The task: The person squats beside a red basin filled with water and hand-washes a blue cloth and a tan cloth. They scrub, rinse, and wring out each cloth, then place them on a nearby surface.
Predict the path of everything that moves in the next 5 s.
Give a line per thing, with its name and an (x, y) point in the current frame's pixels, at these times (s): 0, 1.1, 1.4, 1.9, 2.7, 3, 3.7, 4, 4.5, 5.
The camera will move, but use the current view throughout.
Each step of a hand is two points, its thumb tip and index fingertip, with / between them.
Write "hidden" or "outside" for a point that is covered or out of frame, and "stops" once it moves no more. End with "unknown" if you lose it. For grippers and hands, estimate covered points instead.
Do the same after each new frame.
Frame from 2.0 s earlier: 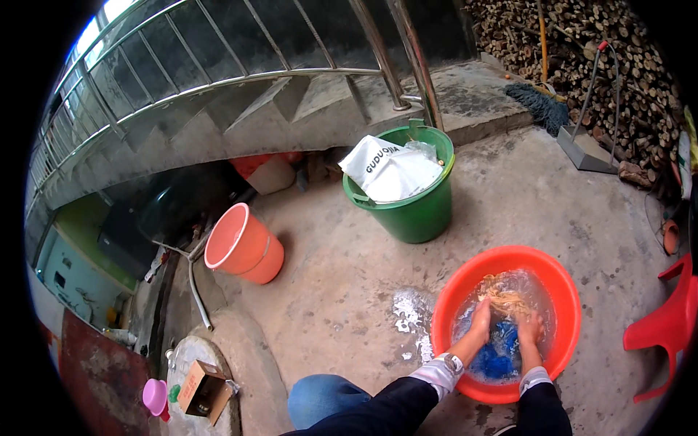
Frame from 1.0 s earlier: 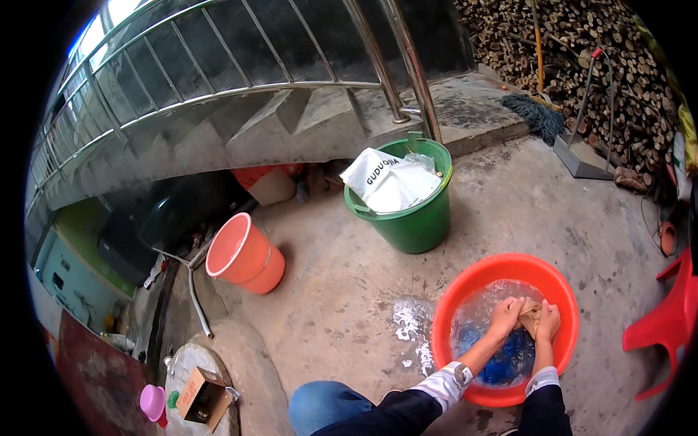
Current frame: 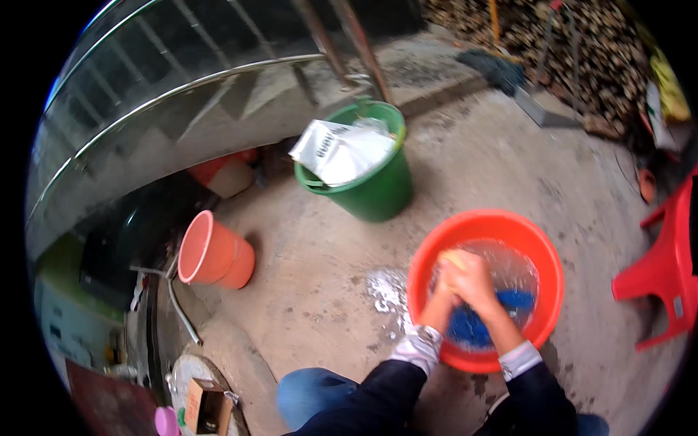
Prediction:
tan cloth: (453, 259) (520, 273) (524, 253) (492, 267) (497, 256) (504, 252) (522, 231) (494, 261) (494, 261) (490, 268)
left hand: (454, 258)/(470, 263) (461, 269)/(452, 261) (498, 285)/(494, 263) (482, 238)/(502, 239) (476, 233)/(486, 234) (511, 256)/(509, 252) (444, 208)/(444, 199) (461, 247)/(454, 238) (478, 287)/(479, 267) (472, 275)/(467, 267)
right hand: (449, 260)/(450, 256) (564, 235)/(559, 231) (539, 223)/(543, 213) (517, 238)/(504, 260) (540, 229)/(529, 230) (532, 219)/(523, 230) (615, 195)/(600, 198) (537, 251)/(544, 249) (498, 284)/(507, 264) (506, 273)/(514, 263)

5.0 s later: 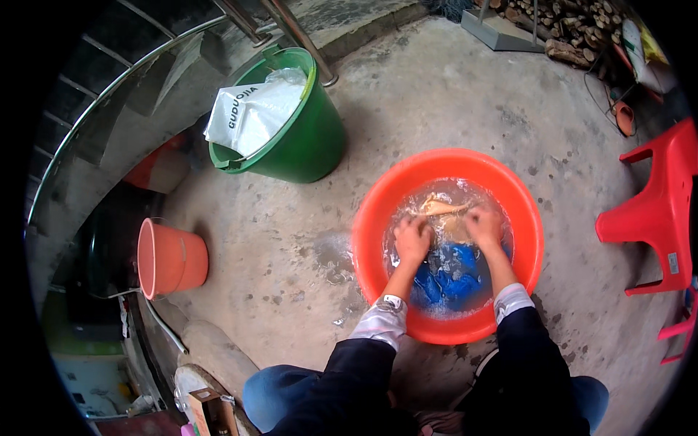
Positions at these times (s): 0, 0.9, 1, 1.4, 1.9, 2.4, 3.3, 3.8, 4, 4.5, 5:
tan cloth: (446, 217) (379, 226) (408, 220) (428, 207) (395, 222) (432, 224) (419, 221) (436, 220) (407, 229) (445, 221) (453, 227)
left hand: (426, 229)/(419, 220) (391, 213)/(416, 212) (400, 208)/(425, 207) (376, 215)/(383, 219) (417, 216)/(422, 211) (394, 217)/(410, 218) (405, 197)/(424, 198) (410, 204)/(442, 214) (404, 196)/(423, 195) (436, 203)/(434, 207) (460, 216)/(449, 220)
right hand: (465, 220)/(474, 206) (391, 228)/(401, 224) (422, 204)/(432, 203) (441, 210)/(452, 198) (358, 242)/(375, 249) (452, 215)/(469, 209) (438, 203)/(435, 211) (439, 201)/(443, 200) (403, 234)/(410, 218) (464, 197)/(453, 204) (475, 197)/(470, 206)

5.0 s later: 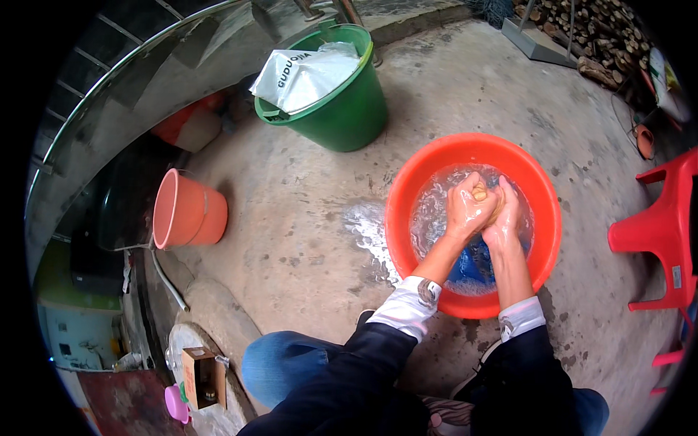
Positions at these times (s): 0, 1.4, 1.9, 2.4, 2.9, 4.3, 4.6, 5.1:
tan cloth: (484, 197) (364, 190) stops
blue cloth: (472, 259) (475, 236) (491, 197) (473, 227) (462, 223) (460, 227) (467, 232) (460, 221)
left hand: (490, 190)/(480, 193) (458, 227)/(456, 230) (466, 157)/(478, 164) (438, 236)/(436, 225) (456, 247)/(456, 219) (440, 218)/(432, 212) (431, 203)/(435, 210) (402, 210)/(428, 214)
right hand: (504, 177)/(498, 186) (478, 207)/(479, 200) (539, 162)/(538, 153) (510, 243)/(520, 222) (490, 244)/(491, 220) (477, 230)/(488, 209) (489, 217)/(496, 211) (407, 219)/(423, 228)

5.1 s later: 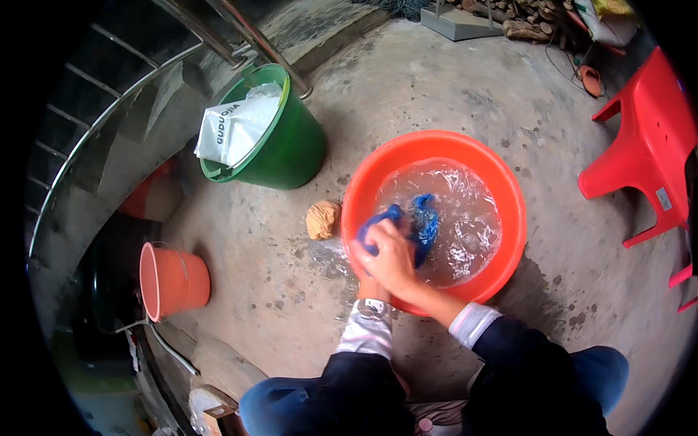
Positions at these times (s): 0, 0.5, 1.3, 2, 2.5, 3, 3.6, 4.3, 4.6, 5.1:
blue cloth: (404, 229) (433, 229) (431, 234) (424, 183) (435, 223) (427, 218) (419, 221) (435, 229) (418, 233) (425, 248)
left hand: (355, 232)/(381, 228) (407, 212)/(416, 215) (422, 209)/(436, 214) (378, 155)/(358, 115) (391, 208)/(376, 186) (394, 223)/(418, 227) (422, 220)/(436, 225) (441, 224)/(443, 236) (398, 228)/(393, 236) (380, 230)/(403, 228)
right hand: (357, 241)/(374, 245) (455, 200)/(468, 195) (438, 190)/(446, 197) (473, 174)/(477, 153) (446, 192)/(448, 176) (420, 220)/(432, 216) (430, 203)/(436, 211) (460, 208)/(471, 199) (429, 211)/(449, 192) (368, 236)/(379, 241)

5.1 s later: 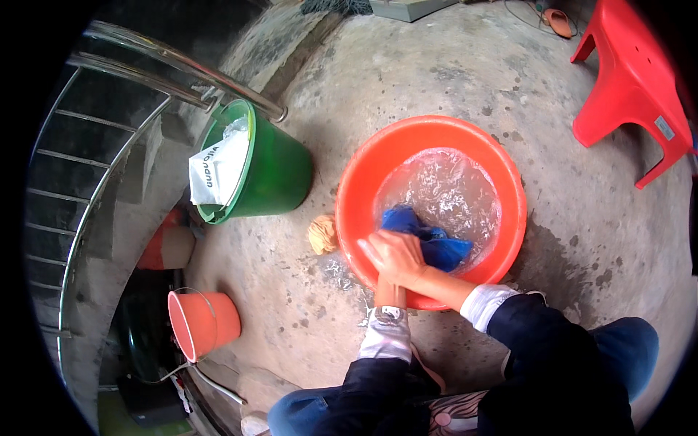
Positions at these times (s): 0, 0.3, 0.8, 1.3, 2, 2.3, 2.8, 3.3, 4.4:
blue cloth: (428, 240) (434, 228) (419, 205) (419, 199) (420, 207) (419, 195) (425, 184) (423, 204) (417, 197)
left hand: (382, 231)/(404, 223) (417, 206)/(425, 206) (377, 202)/(379, 196) (411, 228)/(409, 231) (414, 209)/(428, 208) (391, 199)/(392, 194) (367, 195)/(366, 195) (392, 219)/(378, 226) (401, 219)/(416, 219)
right hand: (363, 242)/(377, 244) (431, 174)/(440, 185) (440, 141)/(448, 134) (428, 235)/(450, 227) (426, 190)/(436, 208) (444, 158)/(450, 169) (421, 149)/(420, 149) (451, 188)/(472, 167) (397, 226)/(408, 228)

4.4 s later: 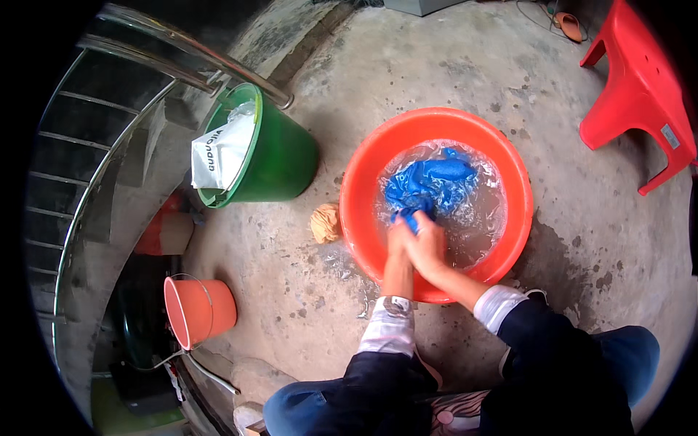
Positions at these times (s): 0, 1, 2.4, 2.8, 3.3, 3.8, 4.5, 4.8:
blue cloth: (425, 187) (423, 211) (450, 234) (434, 212) (420, 209) (413, 199) (430, 190) (435, 187)
left hand: (407, 209)/(422, 211) (388, 213)/(409, 207) (393, 214)/(413, 210) (395, 175)/(406, 167) (371, 179)/(388, 163) (370, 174)/(370, 173) (390, 206)/(378, 192) (429, 234)/(411, 211)
right hand: (405, 215)/(415, 218) (380, 229)/(396, 229) (369, 228)/(382, 232) (437, 175)/(437, 184) (419, 199)/(413, 187) (435, 184)/(429, 171) (446, 176)/(453, 165) (434, 222)/(447, 202)

